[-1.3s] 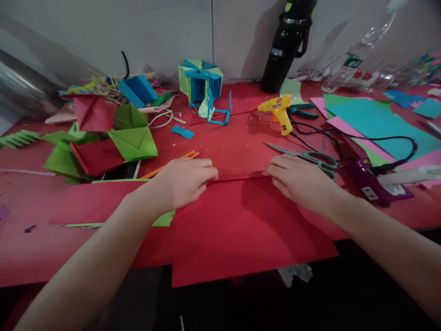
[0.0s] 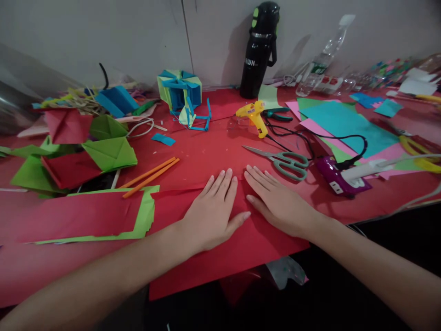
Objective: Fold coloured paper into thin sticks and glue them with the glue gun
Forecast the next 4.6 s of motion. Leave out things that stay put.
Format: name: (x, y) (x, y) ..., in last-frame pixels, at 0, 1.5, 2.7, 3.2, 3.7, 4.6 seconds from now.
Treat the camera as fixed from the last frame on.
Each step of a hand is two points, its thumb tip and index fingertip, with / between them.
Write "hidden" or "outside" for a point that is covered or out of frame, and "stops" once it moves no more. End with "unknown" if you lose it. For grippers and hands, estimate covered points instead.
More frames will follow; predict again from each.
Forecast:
red paper sheet with folded edge: (227, 234) (220, 230) (222, 228) (221, 228) (221, 228) (223, 231)
left hand: (248, 215)/(236, 180) (174, 206)/(190, 191) (247, 214)/(234, 178) (201, 217)/(193, 184) (183, 217)/(181, 187) (185, 192)/(184, 189)
right hand: (250, 197)/(243, 174) (239, 208)/(235, 177) (241, 206)/(236, 179) (239, 207)/(234, 179) (239, 207)/(236, 179) (243, 181)/(243, 179)

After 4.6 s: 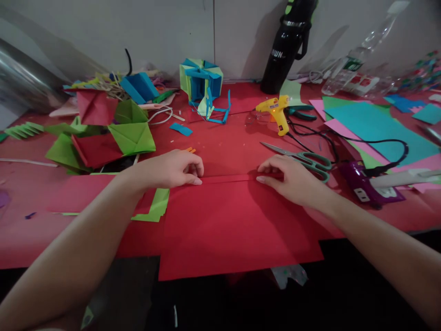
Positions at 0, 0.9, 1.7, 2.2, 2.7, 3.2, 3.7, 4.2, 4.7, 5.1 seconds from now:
red paper sheet with folded edge: (236, 223) (232, 225) (236, 225) (234, 224) (234, 225) (234, 225) (231, 225) (234, 207) (234, 202) (233, 197)
left hand: (201, 181)/(199, 178) (187, 202)/(194, 189) (234, 213)/(235, 186) (219, 216)/(216, 184) (197, 213)/(200, 185) (192, 204)/(199, 186) (201, 183)/(199, 187) (200, 172)/(199, 175) (206, 184)/(216, 171) (237, 192)/(236, 170)
right hand: (259, 176)/(260, 174) (280, 196)/(265, 188) (245, 213)/(230, 186) (272, 207)/(262, 182) (291, 203)/(280, 181) (286, 183)/(277, 182) (273, 185)/(275, 183) (277, 172)/(271, 173) (271, 177)/(268, 179) (249, 188)/(235, 166)

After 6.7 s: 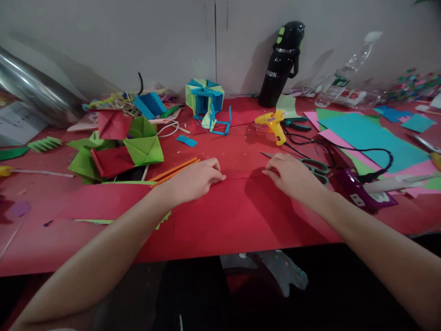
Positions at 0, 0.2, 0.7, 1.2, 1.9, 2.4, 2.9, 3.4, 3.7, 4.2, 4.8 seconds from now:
left hand: (216, 178)/(223, 184) (219, 176)/(219, 177) (220, 177)/(218, 178) (218, 176)/(216, 179) (220, 192)/(214, 196) (224, 209)/(226, 186) (217, 209)/(216, 184) (210, 183)/(212, 186) (212, 181)/(210, 182) (217, 199)/(227, 181) (228, 206)/(226, 183)
right hand: (266, 170)/(267, 174) (263, 172)/(262, 172) (259, 173)/(259, 174) (266, 176)/(260, 178) (265, 184)/(261, 190) (237, 208)/(228, 187) (262, 209)/(257, 181) (270, 182)/(270, 180) (270, 175)/(270, 178) (273, 190)/(263, 181) (257, 198)/(245, 178)

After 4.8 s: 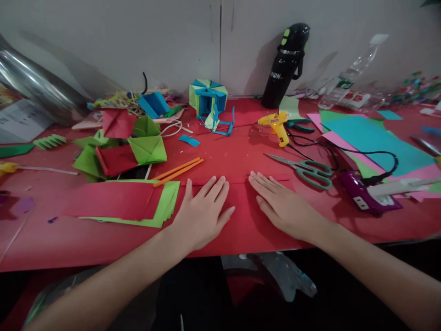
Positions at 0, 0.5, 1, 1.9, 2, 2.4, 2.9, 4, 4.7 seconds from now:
red paper sheet with folded edge: (240, 199) (240, 199) (240, 199) (241, 192) (241, 191) (242, 190) (242, 191) (254, 179) (244, 186)
left hand: (230, 207)/(229, 184) (217, 208)/(210, 181) (213, 180)/(212, 180) (237, 195)/(238, 179) (239, 194)/(238, 178) (228, 203)/(229, 180) (219, 184)/(221, 182) (232, 179)/(236, 169) (229, 174)/(230, 157)
right hand: (259, 199)/(247, 179) (286, 196)/(274, 180) (272, 176)/(269, 174) (255, 197)/(248, 177) (254, 198)/(247, 177) (281, 197)/(274, 177) (286, 190)/(281, 177) (277, 157)/(274, 150) (249, 165)/(245, 161)

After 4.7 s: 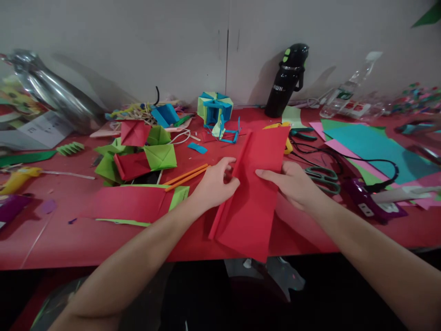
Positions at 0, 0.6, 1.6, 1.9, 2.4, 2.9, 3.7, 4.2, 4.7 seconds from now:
red paper sheet with folded edge: (252, 191) (254, 190) (251, 210) (254, 216) (254, 213) (251, 212) stops
left hand: (237, 179)/(237, 163) (238, 170)/(235, 167) (221, 185)/(220, 189) (219, 191)/(214, 196) (214, 187)/(209, 193) (216, 187)/(218, 189) (233, 185)/(234, 188) (231, 187)/(238, 188) (231, 190)/(234, 192)
right hand: (257, 171)/(253, 167) (261, 172)/(255, 168) (274, 184)/(273, 190) (276, 191)/(281, 197) (282, 191)/(287, 197) (285, 187)/(277, 188) (263, 186)/(264, 187) (266, 187)/(263, 191) (275, 192)/(262, 193)

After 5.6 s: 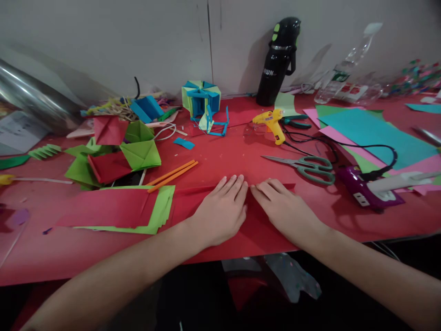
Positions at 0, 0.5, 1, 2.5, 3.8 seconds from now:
left hand: (245, 207)/(248, 185) (261, 225)/(250, 186) unknown
right hand: (266, 199)/(251, 193) (260, 206)/(250, 187) (260, 213)/(256, 184) (262, 204)/(249, 188) (261, 205)/(249, 189)

